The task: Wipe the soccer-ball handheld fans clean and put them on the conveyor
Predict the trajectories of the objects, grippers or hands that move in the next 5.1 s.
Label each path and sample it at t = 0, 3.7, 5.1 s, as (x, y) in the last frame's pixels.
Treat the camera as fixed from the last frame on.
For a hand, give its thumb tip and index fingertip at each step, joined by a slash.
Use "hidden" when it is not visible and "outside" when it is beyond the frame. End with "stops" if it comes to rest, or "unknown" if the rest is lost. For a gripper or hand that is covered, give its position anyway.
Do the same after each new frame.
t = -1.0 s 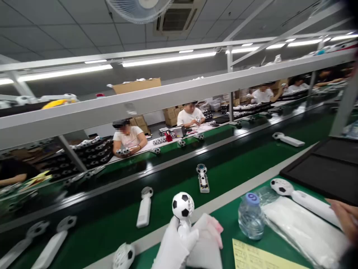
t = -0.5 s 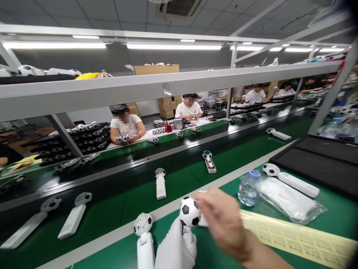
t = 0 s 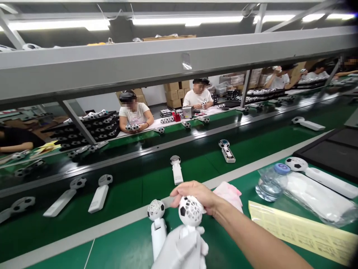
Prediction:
white soccer-ball handheld fan: (189, 226) (206, 149) (206, 149)
white soccer-ball handheld fan: (177, 170) (189, 209) (203, 156)
white soccer-ball handheld fan: (101, 194) (101, 194) (163, 165)
right hand: (178, 188)/(173, 194) (184, 179)/(175, 174) unknown

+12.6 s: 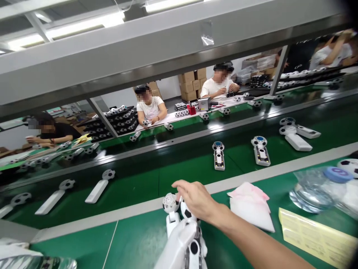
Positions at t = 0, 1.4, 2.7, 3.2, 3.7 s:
white soccer-ball handheld fan: (191, 233) (186, 163) stops
white soccer-ball handheld fan: (172, 215) (174, 221) (173, 217) (188, 223) (198, 231)
small white wiping cloth: hidden (204, 221) (208, 213) (195, 210) (195, 204)
right hand: (179, 188)/(172, 185) (200, 224)/(194, 209) (207, 201)/(206, 207) (193, 210)/(190, 208) (184, 194)/(181, 209)

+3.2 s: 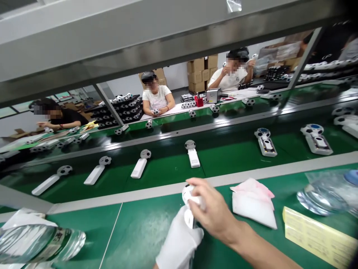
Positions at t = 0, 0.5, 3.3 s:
white soccer-ball handheld fan: (190, 212) (200, 220) (220, 153)
white soccer-ball handheld fan: (141, 164) (141, 164) (188, 213)
left hand: (193, 221)/(194, 216) (199, 226)/(202, 223) unknown
right hand: (195, 200)/(192, 198) (186, 185)/(183, 198) (179, 184)/(175, 189)

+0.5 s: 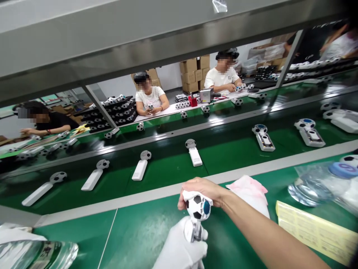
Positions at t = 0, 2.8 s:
white soccer-ball handheld fan: (196, 223) (214, 153)
white soccer-ball handheld fan: (142, 166) (183, 217)
right hand: (182, 186)/(179, 200) (175, 186)/(171, 191)

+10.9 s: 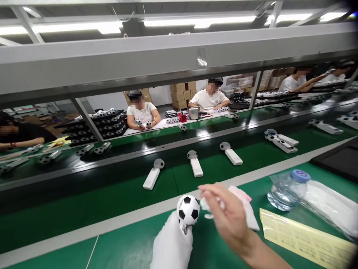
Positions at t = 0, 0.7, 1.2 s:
small white wiping cloth: (208, 205) (195, 202) (202, 213)
right hand: (203, 197)/(195, 192) (188, 187)/(178, 187) (190, 186)/(183, 187)

